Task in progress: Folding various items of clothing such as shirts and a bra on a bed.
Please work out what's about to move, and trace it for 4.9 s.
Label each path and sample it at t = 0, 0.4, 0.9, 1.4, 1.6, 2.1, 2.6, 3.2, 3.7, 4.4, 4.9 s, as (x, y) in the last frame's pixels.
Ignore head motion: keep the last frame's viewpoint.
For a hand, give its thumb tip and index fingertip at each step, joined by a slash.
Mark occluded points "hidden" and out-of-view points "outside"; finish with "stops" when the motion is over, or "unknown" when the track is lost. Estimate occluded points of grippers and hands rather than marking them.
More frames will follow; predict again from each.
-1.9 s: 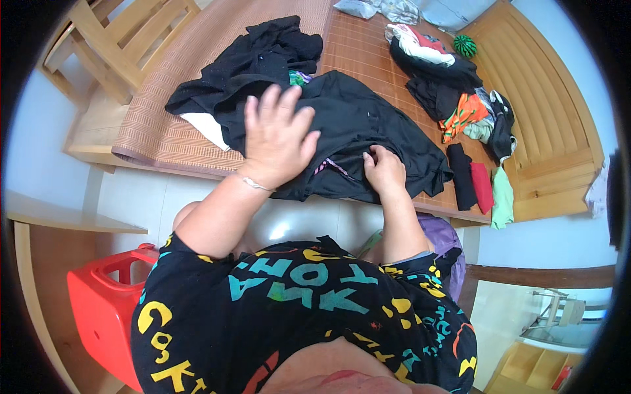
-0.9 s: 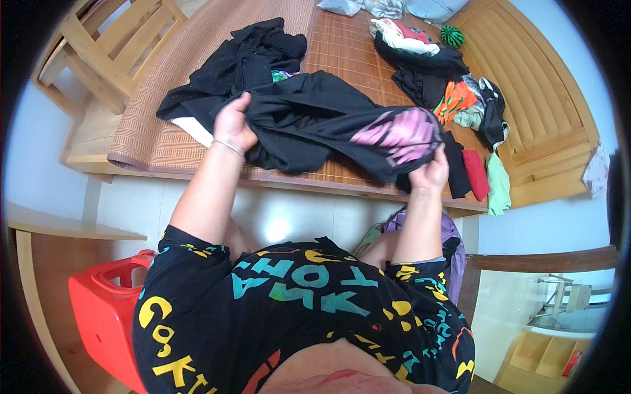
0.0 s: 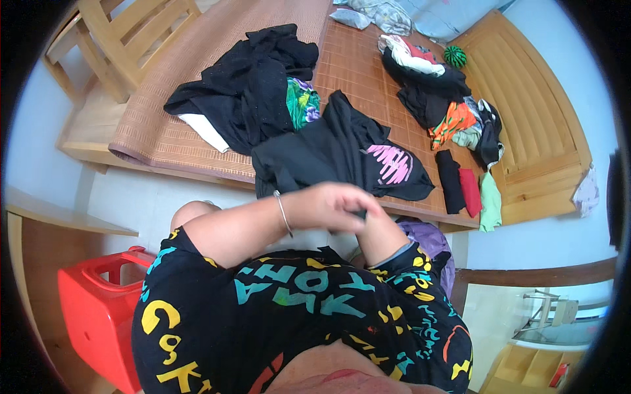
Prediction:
black T-shirt with pink print: (335, 153) (343, 158) (346, 144) (398, 135) (410, 118) (349, 130) (323, 130) (335, 154) (382, 163) (346, 158) (343, 164)
left hand: (359, 230)/(378, 216) (349, 232)/(363, 202) (291, 107)/(298, 116) (342, 161)/(330, 152) (336, 166)/(327, 146) (252, 81)/(268, 77) (162, 80)/(179, 68) (282, 149)/(278, 128) (229, 73)/(236, 60) (340, 205)/(349, 187) (314, 173)/(319, 162)
right hand: (301, 184)/(297, 177) (331, 177)/(327, 168) (433, 105)/(407, 90) (492, 89)/(474, 69) (516, 65)/(484, 42) (498, 100)/(490, 96) (490, 151)/(489, 147) (378, 196)/(379, 180) (506, 172)/(491, 158) (404, 167)/(405, 164) (403, 191)/(405, 187)

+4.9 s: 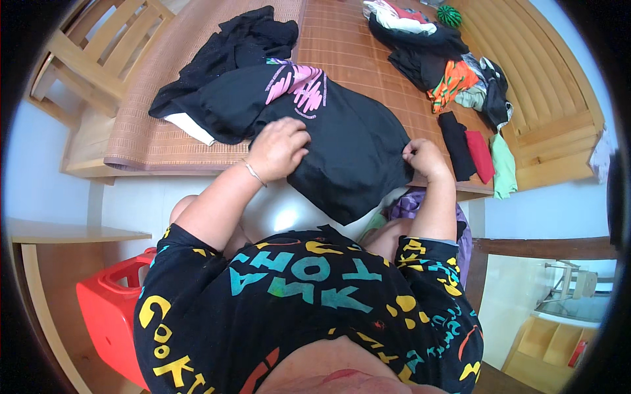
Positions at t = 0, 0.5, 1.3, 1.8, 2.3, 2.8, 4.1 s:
black T-shirt with pink print: (335, 138) (343, 134) (322, 124) (339, 103) (402, 62) (364, 135) (413, 183)
left hand: (302, 151)/(306, 139) (246, 124)/(246, 104) (241, 101)/(240, 96) (198, 62)/(194, 47) unknown
right hand: (406, 161)/(407, 156) (456, 132)/(456, 133) (322, 185)/(330, 169) (455, 133)/(485, 111) unknown

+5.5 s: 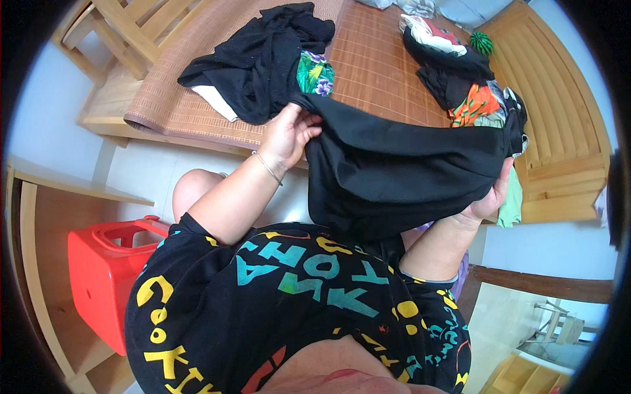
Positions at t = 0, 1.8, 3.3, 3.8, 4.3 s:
black T-shirt with pink print: (399, 167) (351, 97) (341, 225) (307, 228) (327, 209)
right hand: (509, 165)/(494, 133) (569, 54)/(556, 43) (429, 81)/(432, 71) (327, 237)/(313, 213) (335, 230)/(324, 209)

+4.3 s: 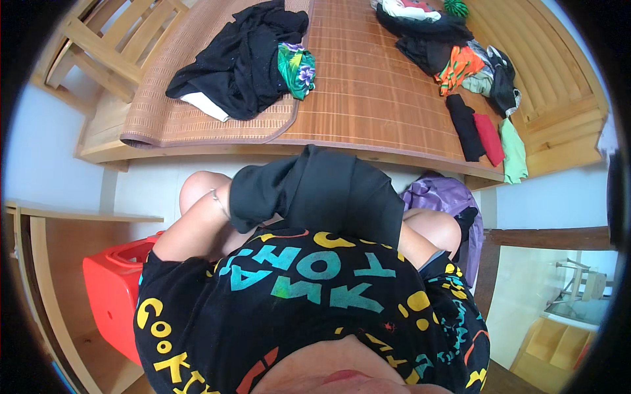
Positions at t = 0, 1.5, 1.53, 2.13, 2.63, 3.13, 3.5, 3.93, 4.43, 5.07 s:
black T-shirt with pink print: (325, 192) (374, 203) (371, 207) (344, 205) (341, 214) (332, 139) (367, 152) (522, 194) (465, 245) (455, 261)
left hand: (306, 217)/(320, 204) (357, 200)/(367, 162) (362, 201)/(370, 164) (330, 191)/(325, 200) (322, 226)/(335, 191) (303, 138)/(317, 132) (335, 161)/(346, 145) (322, 138)/(325, 128) (326, 151)/(328, 151) (331, 162)/(332, 165)

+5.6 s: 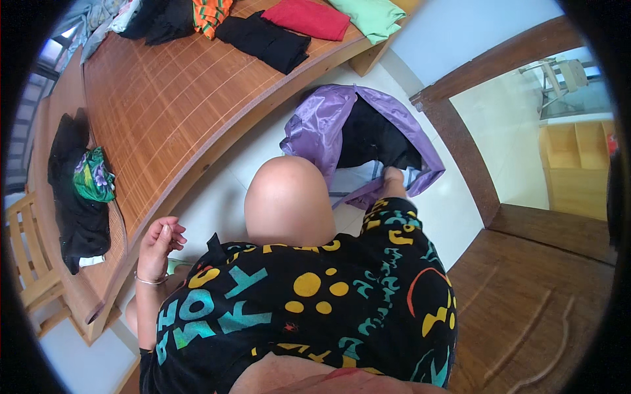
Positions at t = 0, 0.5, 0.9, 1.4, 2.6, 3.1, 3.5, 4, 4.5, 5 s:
black T-shirt with pink print: (394, 153) (345, 147) (345, 147) hidden hidden hidden hidden hidden hidden hidden
green floral garment: (94, 175) (94, 175) (94, 175) (94, 175) (68, 216) (58, 195) (129, 132) (129, 144) (117, 151) (100, 128)
black sparkly garment: (74, 200) (74, 200) (74, 200) (74, 200) (74, 200) (74, 200) (74, 200) (74, 200) (56, 291) (52, 290)
left hand: (166, 227)/(176, 221) (147, 264)/(154, 257) (130, 289)/(134, 278) unknown
right hand: (384, 171)/(388, 166) (331, 191)/(341, 184) (320, 203)/(343, 202) (285, 131)/(291, 117) (86, 236)/(87, 206) (52, 173)/(49, 176) (140, 84)/(134, 91) (127, 116)/(151, 88) (130, 140)/(135, 119) (98, 163)/(96, 142)

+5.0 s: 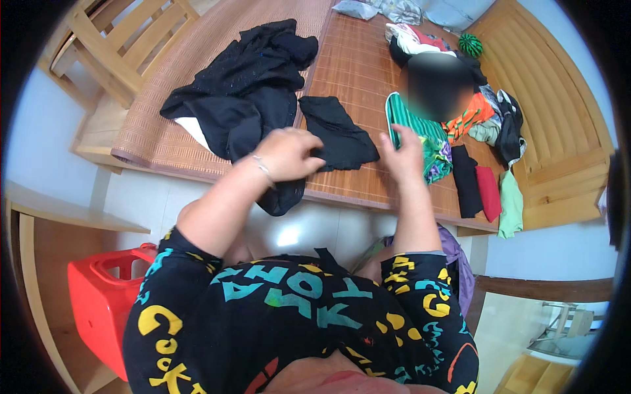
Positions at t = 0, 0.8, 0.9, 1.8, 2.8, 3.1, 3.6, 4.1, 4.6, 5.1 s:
small black shorts: (337, 133) (330, 147) (318, 143) (309, 183) (344, 135) (341, 154) (337, 158) (342, 157) (333, 164) (350, 165)
black sparkly garment: (246, 98) (251, 85) stops
left hand: (318, 163)/(316, 147) (292, 144)/(303, 130) (288, 145)/(297, 131) (289, 143)/(314, 141) (262, 122)/(268, 111) (253, 141)/(274, 138) (280, 139)/(272, 123) (275, 134)/(263, 127) (270, 132)/(264, 132) (302, 152)/(309, 132)
right hand: (383, 137)/(395, 127) (294, 196)/(298, 190) (323, 165)/(329, 159) (329, 152)/(303, 154) (415, 143)/(421, 135) (416, 178)/(409, 168) (330, 202)/(333, 166) (328, 214)/(325, 173) (325, 226)/(321, 192) (327, 227)/(336, 203)

